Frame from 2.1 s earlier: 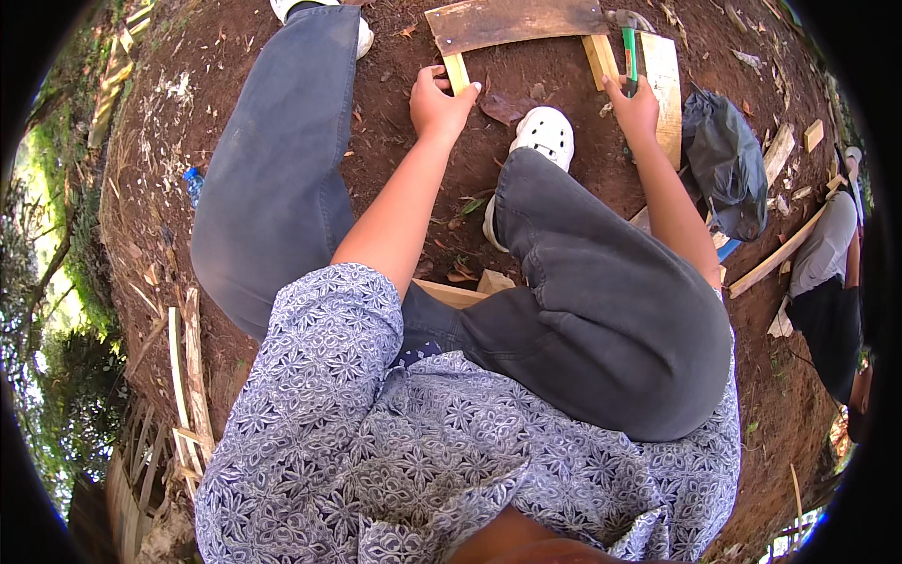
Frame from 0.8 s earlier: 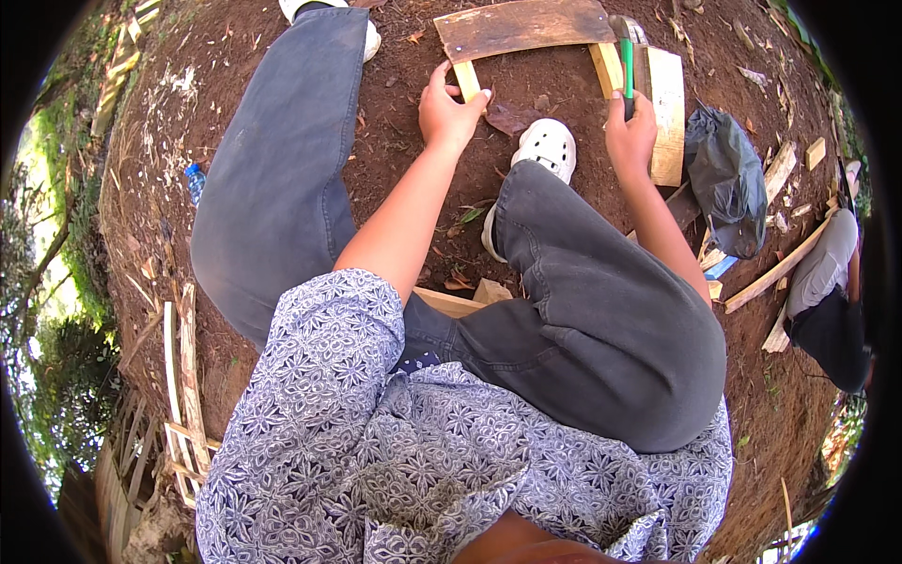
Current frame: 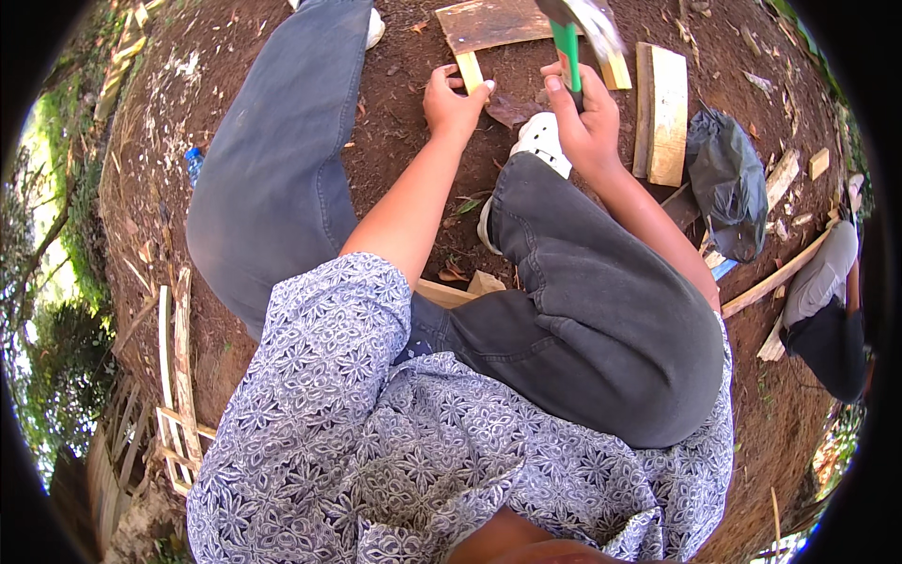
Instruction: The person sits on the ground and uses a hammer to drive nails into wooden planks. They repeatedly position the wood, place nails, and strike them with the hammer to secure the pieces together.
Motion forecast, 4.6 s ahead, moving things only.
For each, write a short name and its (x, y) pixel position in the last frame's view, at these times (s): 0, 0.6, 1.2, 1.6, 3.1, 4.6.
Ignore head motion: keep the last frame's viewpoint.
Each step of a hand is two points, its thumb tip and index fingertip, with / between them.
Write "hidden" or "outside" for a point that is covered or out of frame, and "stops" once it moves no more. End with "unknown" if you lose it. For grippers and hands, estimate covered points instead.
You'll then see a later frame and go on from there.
green-handled claw hammer: (568, 49) (640, 81) (627, 107) (595, 78) (630, 83) (495, 56)
dark plank with two wooden battens: (514, 21) (523, 28) (526, 36) (527, 35) stops
left hand: (488, 87)/(455, 72) (440, 85)/(444, 72) (449, 85)/(438, 71) (470, 97)/(440, 79) (473, 95)/(441, 86) (474, 97)/(444, 90)
right hand: (549, 81)/(547, 63) (606, 93)/(621, 99) (593, 119)/(613, 124) (577, 107)/(574, 107) (601, 101)/(616, 106) (509, 84)/(504, 64)

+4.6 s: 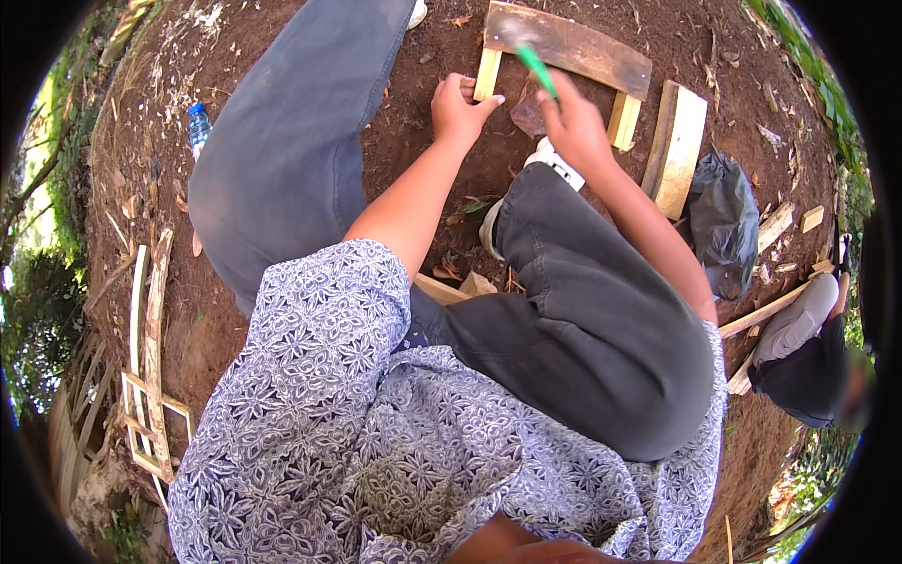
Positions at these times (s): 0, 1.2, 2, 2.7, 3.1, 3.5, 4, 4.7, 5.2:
green-handled claw hammer: (537, 68) (529, 68) (537, 66) (548, 36) (663, 117) (646, 129) (661, 136) (541, 54) (540, 31)
dark plank with two wooden battens: (569, 48) (572, 40) (572, 38) (575, 34) (570, 34) (570, 43) (584, 32) (578, 40) (572, 34)
left hand: (501, 101)/(472, 88) (501, 90)/(476, 80) (497, 94)/(473, 84) (500, 88)/(475, 78) (501, 89)/(477, 79) (498, 85)/(473, 77) (528, 84)/(502, 73) (498, 84)/(476, 75) (499, 78)/(478, 70)
right hand: (545, 97)/(543, 76) (541, 94)/(550, 98) (532, 90)/(533, 92) (545, 67)/(551, 73) (644, 122)/(641, 122) (629, 138)/(631, 141) (641, 144)/(635, 148) (552, 76)/(557, 72) (548, 69)/(558, 74)

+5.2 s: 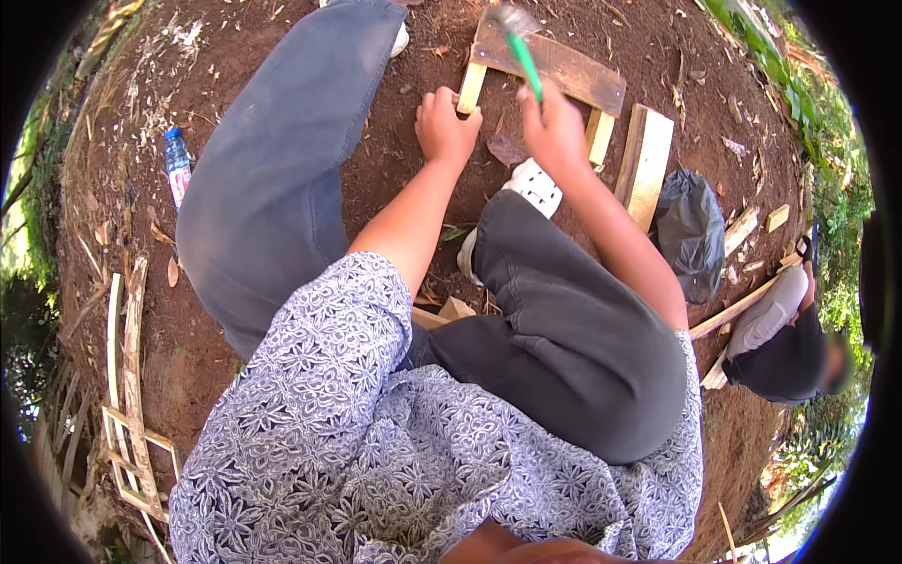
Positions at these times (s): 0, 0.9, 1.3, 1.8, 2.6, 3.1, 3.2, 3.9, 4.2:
green-handled claw hammer: (526, 65) (573, 44) (531, 72) (542, 96) (613, 170) (629, 192) (645, 189) (606, 143) (545, 106)
dark plank with two wooden battens: (552, 65) (544, 58) (562, 65) (551, 62) (541, 87) (487, 81) (459, 79) (432, 96) (435, 99)
pale wooden plank: (648, 169) (648, 169) (648, 169) (648, 169) (648, 169) (648, 169) (648, 170) (579, 121) (510, 96)
left hand: (479, 107)/(460, 100) (475, 113)/(456, 103) (485, 114)/(464, 103) (474, 109)/(449, 98) (493, 121)/(474, 73) (490, 117)/(465, 61) (474, 118)/(426, 74) (441, 91)/(416, 78) (442, 94)/(423, 82)
right hand: (532, 103)/(540, 107) (538, 65)/(534, 61) (532, 103)/(539, 107) (541, 119)/(546, 126) (593, 178)/(595, 189) (611, 194)/(612, 205) (622, 189)/(633, 199) (558, 160)/(590, 161) (505, 134)/(536, 131)

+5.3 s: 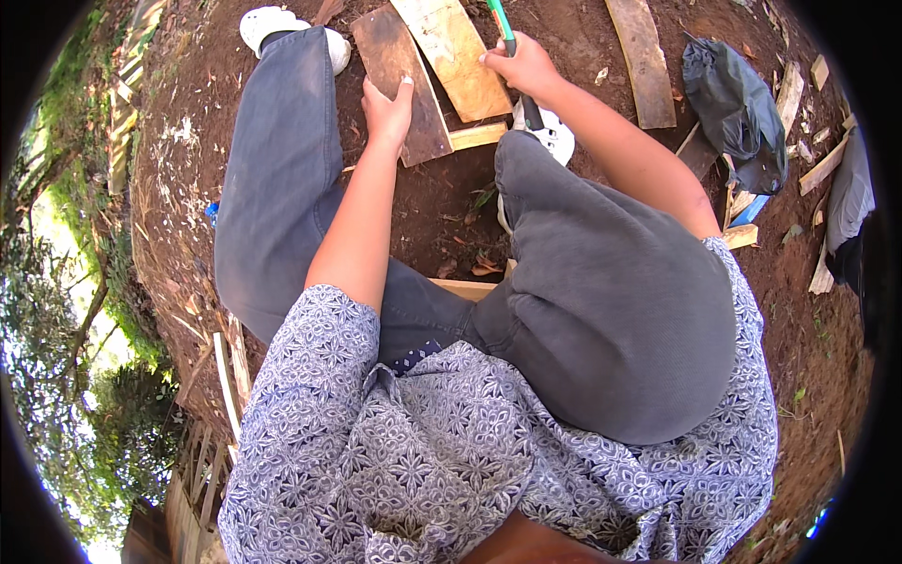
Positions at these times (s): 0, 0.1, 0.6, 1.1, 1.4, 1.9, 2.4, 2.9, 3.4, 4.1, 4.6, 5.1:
green-handled claw hammer: (505, 31) (513, 30) (509, 42) (506, 53) (506, 49) (508, 46) (510, 55) (512, 55) (513, 60) (516, 68) (520, 60) (560, 44)
pale wooden plank: (454, 49) (460, 54) (460, 70) (456, 71) (454, 67) (458, 69) (458, 71) (455, 67) (454, 67) (447, 72) (458, 65) (484, 51)
left hand: (409, 80)/(369, 75) (410, 81)/(375, 74) (411, 78)/(381, 73) (458, 88)/(400, 51) (455, 86)/(407, 54) (457, 83)/(420, 51) (455, 83)/(417, 51) (457, 86)/(399, 48) (421, 65)/(396, 74) (419, 81)/(388, 86) (427, 70)/(410, 75) (420, 69)/(356, 62)
right hand: (479, 60)/(497, 54) (486, 57)/(503, 52) (488, 74)/(504, 69) (491, 88)/(507, 84) (490, 84)/(505, 80) (489, 82)/(508, 81) (492, 93)/(513, 89) (494, 94)/(513, 89) (497, 100)/(513, 93) (498, 113)/(518, 103) (504, 97)/(519, 90) (535, 79)/(546, 71)

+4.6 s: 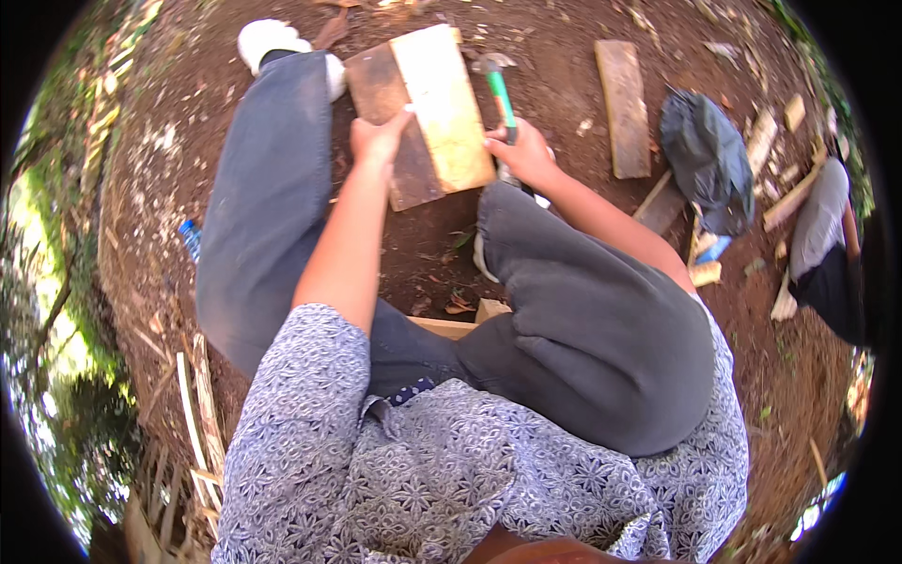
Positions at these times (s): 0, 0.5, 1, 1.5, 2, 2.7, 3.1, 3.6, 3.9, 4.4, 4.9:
green-handled claw hammer: (503, 106) (543, 92) (642, 124) (660, 126) (530, 95) (485, 93) (485, 89) (480, 89) (511, 91) (565, 121) (539, 128)
pale wooden plank: (444, 109) (472, 96) (575, 93) stops
plank with brown and yellow faces: (624, 109) (624, 109) (619, 100) (627, 104) (460, 108) (444, 121) (443, 121) (441, 119) (446, 123) (450, 126) (440, 122)
left hand: (412, 110)/(393, 113) (406, 109)/(343, 96) (423, 118)/(378, 99) (495, 116)/(471, 88) (473, 108)/(442, 97) (416, 122)/(357, 79) (429, 132)/(345, 96) (416, 119)/(356, 108) (420, 115)/(358, 109) (419, 118)/(365, 111) (408, 124)/(369, 121)
right hand: (485, 141)/(499, 135) (516, 125)/(527, 117) (604, 138)/(631, 141) (613, 131)/(637, 138) (501, 133)/(517, 125) (471, 135)/(489, 123) (468, 131)/(484, 119) (470, 129)/(484, 118) (490, 122)/(505, 122) (537, 147)/(550, 154) (520, 160)/(533, 167)

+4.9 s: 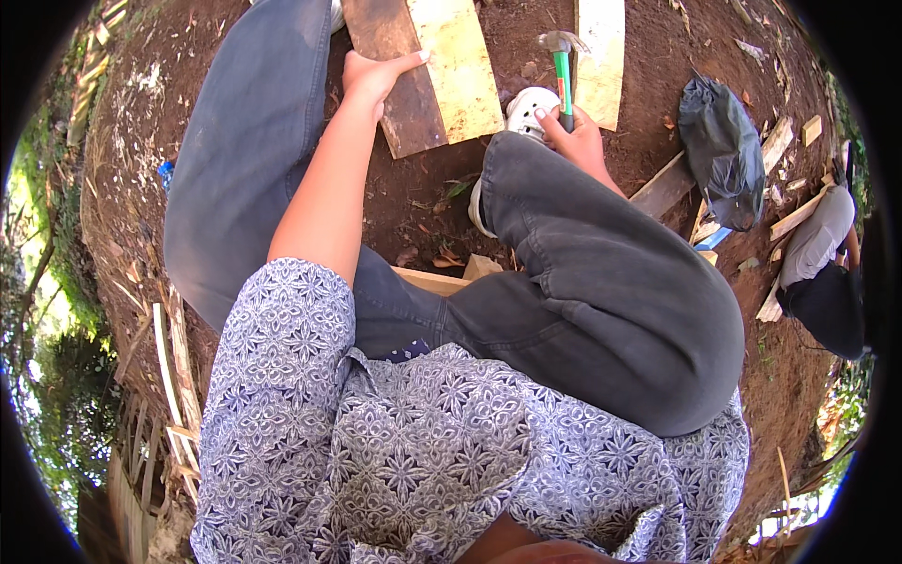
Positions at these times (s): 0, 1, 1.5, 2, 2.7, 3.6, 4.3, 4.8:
green-handled claw hammer: (564, 87) (579, 70) (583, 68) (581, 43) (585, 35) (592, 30) stops
dark plank with two wooden battens: (395, 73) (450, 75) stops
plank with brown and yellow faces: (458, 63) (469, 25) (462, 25) (452, 23) stops
left hand: (422, 61)/(379, 55) (407, 43)/(337, 45) (360, 30)/(357, 21) (356, 55)/(354, 47) (354, 46)/(348, 47) (356, 35)/(345, 17) (376, 30)/(353, 10) (368, 34)/(350, 14)
right hand: (538, 115)/(551, 126) (548, 83)/(558, 92) (546, 80)/(556, 87) (546, 57)/(560, 67) (548, 49)/(565, 57) (554, 41)/(572, 43) (555, 36)/(573, 38) (551, 42)/(570, 46)

